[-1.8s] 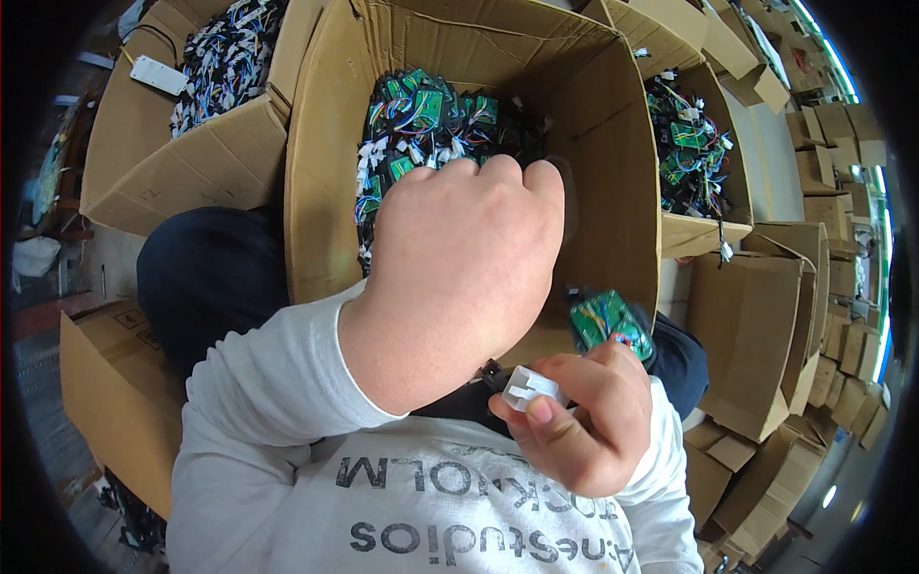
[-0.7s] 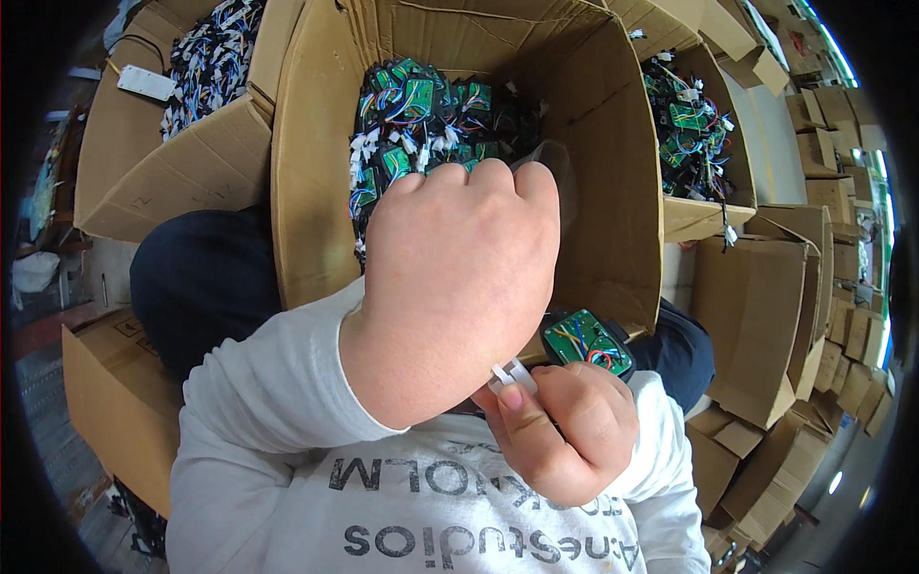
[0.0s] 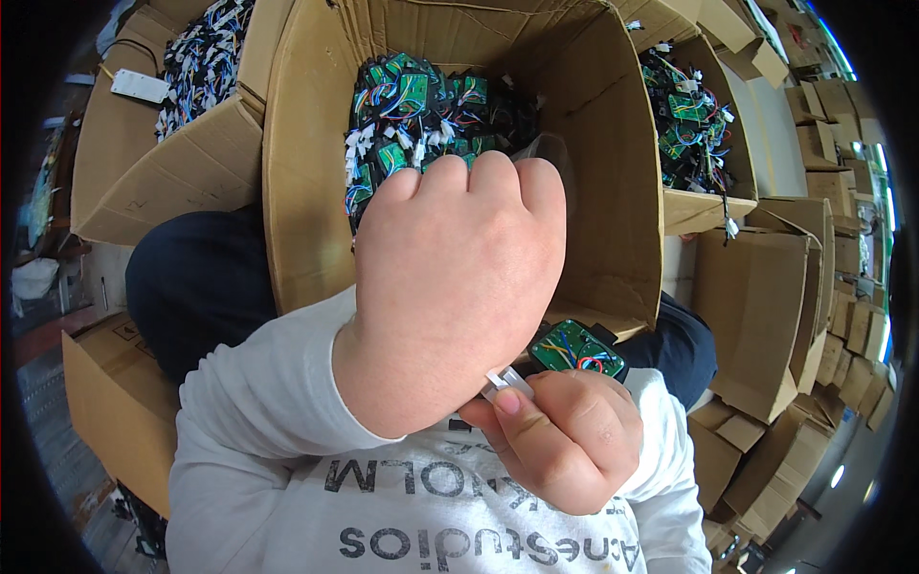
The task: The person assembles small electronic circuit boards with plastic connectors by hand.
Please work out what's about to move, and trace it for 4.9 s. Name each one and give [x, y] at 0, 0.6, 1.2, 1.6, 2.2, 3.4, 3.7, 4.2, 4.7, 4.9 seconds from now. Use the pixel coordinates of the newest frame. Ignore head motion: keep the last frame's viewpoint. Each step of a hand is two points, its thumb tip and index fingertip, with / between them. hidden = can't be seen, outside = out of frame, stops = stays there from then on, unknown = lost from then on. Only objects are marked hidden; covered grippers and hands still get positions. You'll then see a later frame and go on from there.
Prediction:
green circuit board in black housing with wires and white connector: [576, 353] [575, 351] [577, 351] [595, 340] [627, 328] [602, 384] [573, 379] [587, 243] [590, 317] [544, 333]
left hand: [517, 219]/[508, 212] [518, 213]/[514, 211] [536, 210]/[517, 213] [553, 206]/[528, 217] [601, 236]/[529, 269] outside unknown
right hand: [477, 392]/[514, 409] [469, 394]/[506, 403] [466, 403]/[511, 416] [483, 392]/[522, 410] [517, 387]/[551, 404] [444, 380]/[456, 358] [423, 371]/[432, 348] [495, 368]/[507, 335] [444, 438]/[392, 399] [473, 425]/[425, 383]

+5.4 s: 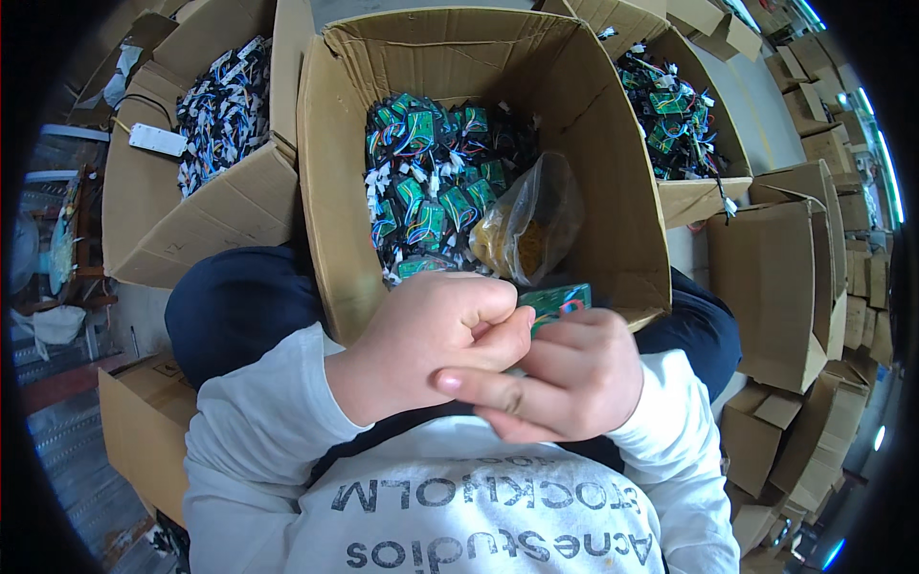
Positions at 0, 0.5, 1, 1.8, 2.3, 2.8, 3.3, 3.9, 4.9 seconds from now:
green circuit board in black housing with wires and white connector: [554, 304] [554, 292] [608, 263] [548, 284] [548, 284] [518, 296] [528, 321] [553, 273] [550, 292]
left hand: [528, 326]/[465, 343] [525, 333]/[466, 349] [520, 365]/[465, 359] [513, 377]/[514, 362] [505, 359]/[481, 345] [495, 320]/[420, 331] [505, 324]/[447, 327] [500, 310]/[476, 321] [483, 301]/[457, 305]
right hand: [499, 398]/[456, 372] [496, 404]/[461, 374] [534, 405]/[508, 376] [485, 407]/[443, 376] [478, 391]/[431, 374] [543, 420]/[535, 321] [537, 423]/[536, 334] [519, 350]/[517, 333] [509, 356]/[506, 352]

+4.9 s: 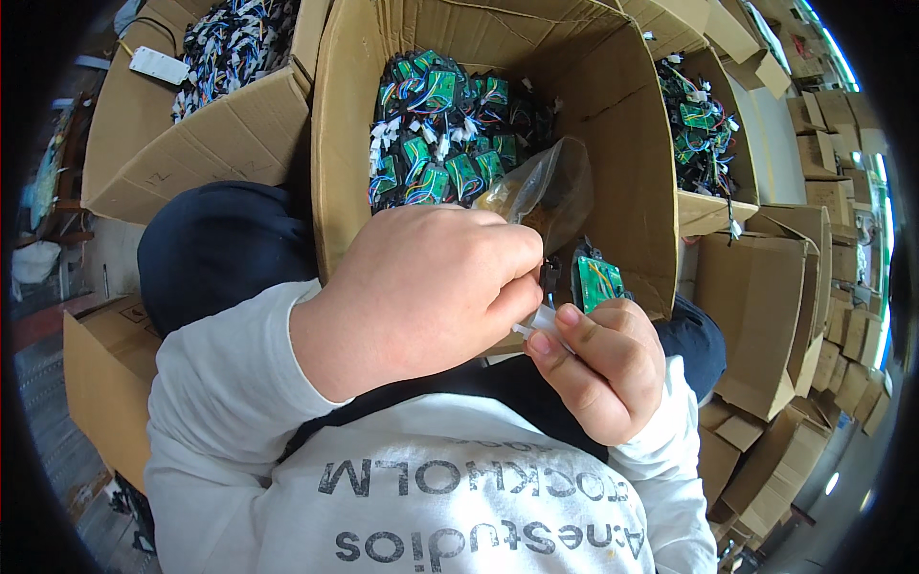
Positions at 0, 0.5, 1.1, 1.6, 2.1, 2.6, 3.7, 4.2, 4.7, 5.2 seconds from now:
green circuit board in black housing with wires and white connector: [597, 284] [591, 292] [601, 293] [573, 322] [560, 329] [555, 329] [557, 328] [555, 328] [553, 327] [540, 319]
left hand: [518, 281]/[490, 281] [511, 292]/[491, 285] [534, 288]/[488, 297] [557, 282]/[507, 310] [552, 278]/[512, 302] [554, 268]/[503, 290] [552, 273]/[499, 298] [549, 268]/[490, 295] [549, 265]/[494, 288] [524, 268]/[500, 270]
right hand: [537, 346]/[543, 344] [520, 363]/[524, 356] [547, 364]/[545, 358] [527, 375]/[532, 374] [517, 372]/[527, 373] [519, 371]/[520, 366] [521, 367]/[523, 367] [515, 372]/[518, 370] [513, 367]/[514, 366] [523, 355]/[532, 353]

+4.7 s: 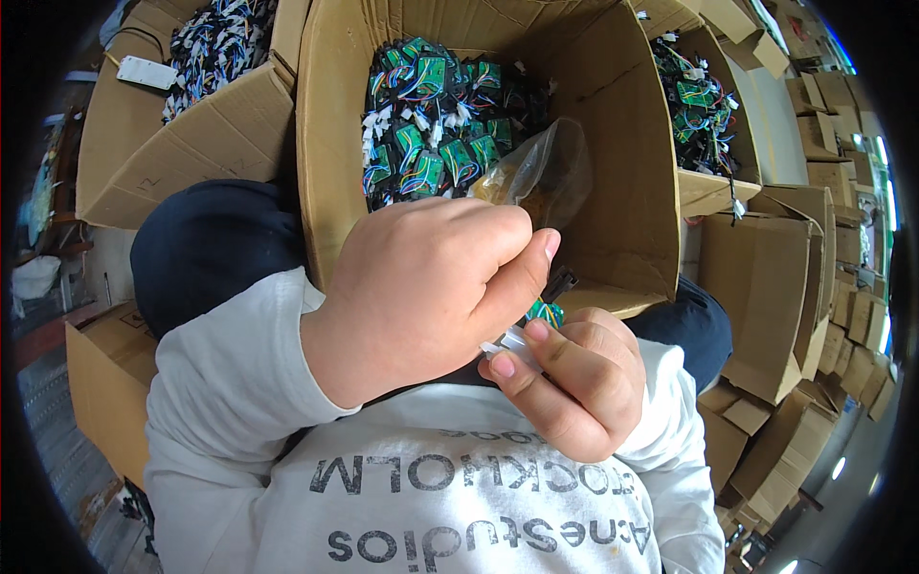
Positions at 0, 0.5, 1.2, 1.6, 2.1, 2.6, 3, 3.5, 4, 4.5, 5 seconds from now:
green circuit board in black housing with wires and white connector: [544, 311] [531, 304] [631, 270] [617, 212] [617, 220] [597, 235] [580, 242] [593, 245] [595, 239] [577, 237] [576, 231]
left hand: [537, 245]/[479, 272] [511, 249]/[484, 252] [512, 284]/[577, 263] [516, 327]/[569, 314] [515, 337]/[565, 326] [516, 340]/[562, 325] [517, 343]/[556, 328] [523, 348]/[564, 330] [522, 349]/[557, 336] [528, 359]/[563, 353] [527, 364]/[566, 364]
right hand: [503, 356]/[502, 355] [515, 342]/[521, 341] [656, 282]/[681, 254] [630, 303]/[641, 288] [620, 313]/[629, 298] [610, 321]/[621, 303] [607, 331]/[617, 308] [617, 332]/[623, 311] [610, 336]/[616, 312] [605, 343]/[621, 324] [602, 336]/[619, 323]

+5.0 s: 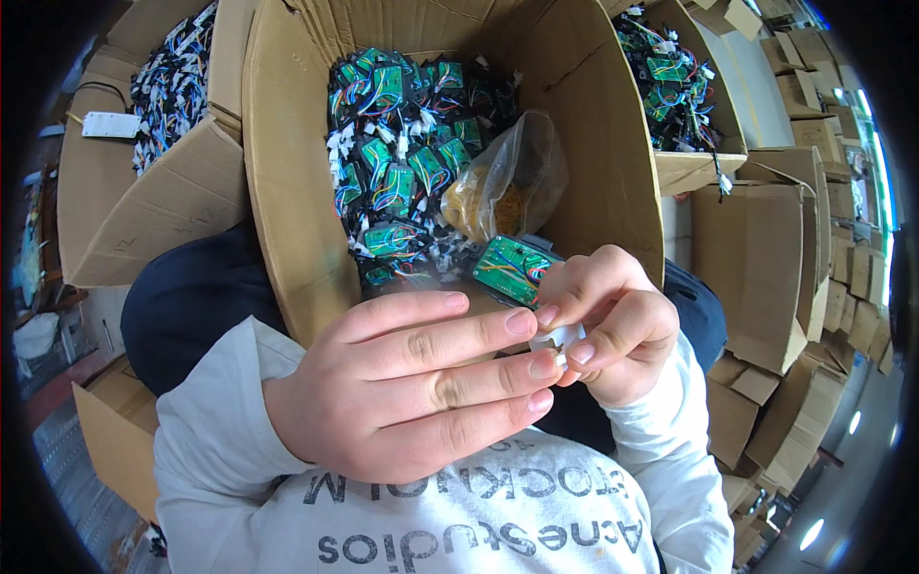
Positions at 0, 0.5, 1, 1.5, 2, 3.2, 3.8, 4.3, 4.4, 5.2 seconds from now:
green circuit board in black housing with wires and white connector: [517, 271] [535, 255] [547, 264] [542, 262] [533, 265] [590, 257] [581, 261] [501, 296] [505, 307] [526, 293]
left hand: [483, 408]/[517, 412] [480, 411]/[514, 400] [472, 420]/[494, 399] [471, 423]/[499, 397] [479, 420]/[499, 416] [479, 422]/[482, 418] [482, 433]/[484, 438] [477, 394]/[514, 346] [473, 396]/[519, 350] [440, 379]/[512, 336]
right hand: [553, 382]/[569, 369] [558, 377]/[572, 375] [560, 386]/[560, 360] [549, 386]/[546, 359] [542, 378]/[546, 383] [560, 410]/[534, 380] [551, 412]/[537, 395] [535, 415]/[532, 411] [534, 420]/[530, 416] [502, 403]/[490, 393]

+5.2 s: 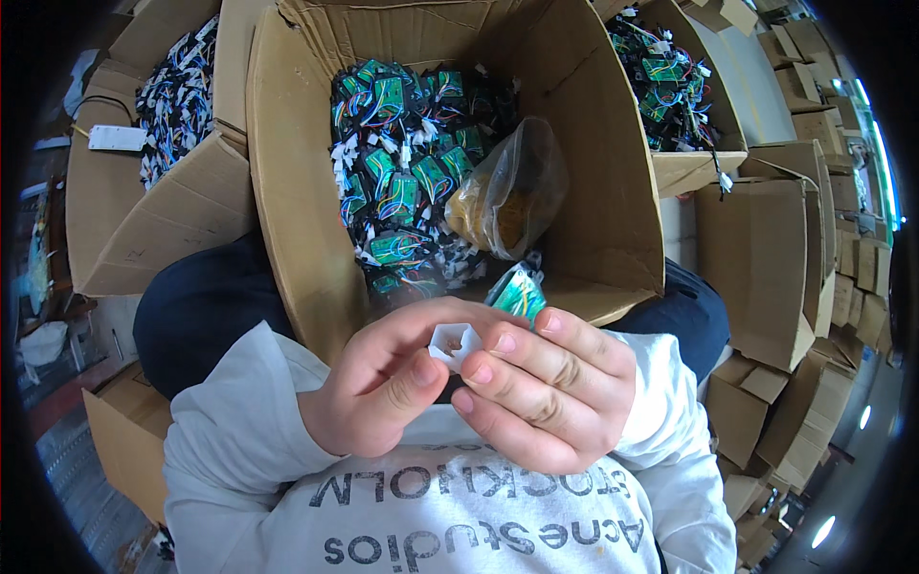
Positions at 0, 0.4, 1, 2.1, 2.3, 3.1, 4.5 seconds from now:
green circuit board in black housing with wires and white connector: [517, 296] [445, 329] [428, 326] [428, 330] [428, 330] [375, 281] [369, 278]
left hand: [435, 378]/[505, 337] [401, 339]/[451, 386] [441, 400]/[479, 404] [443, 430]/[443, 419] [441, 437]/[438, 416] [448, 398]/[452, 364] [450, 342]/[454, 343]
right hand: [497, 401]/[485, 391] [495, 413]/[493, 408] [505, 433]/[506, 432] [500, 438]/[507, 448] [502, 438]/[507, 449] [490, 408]/[488, 370] [494, 371]/[519, 362]

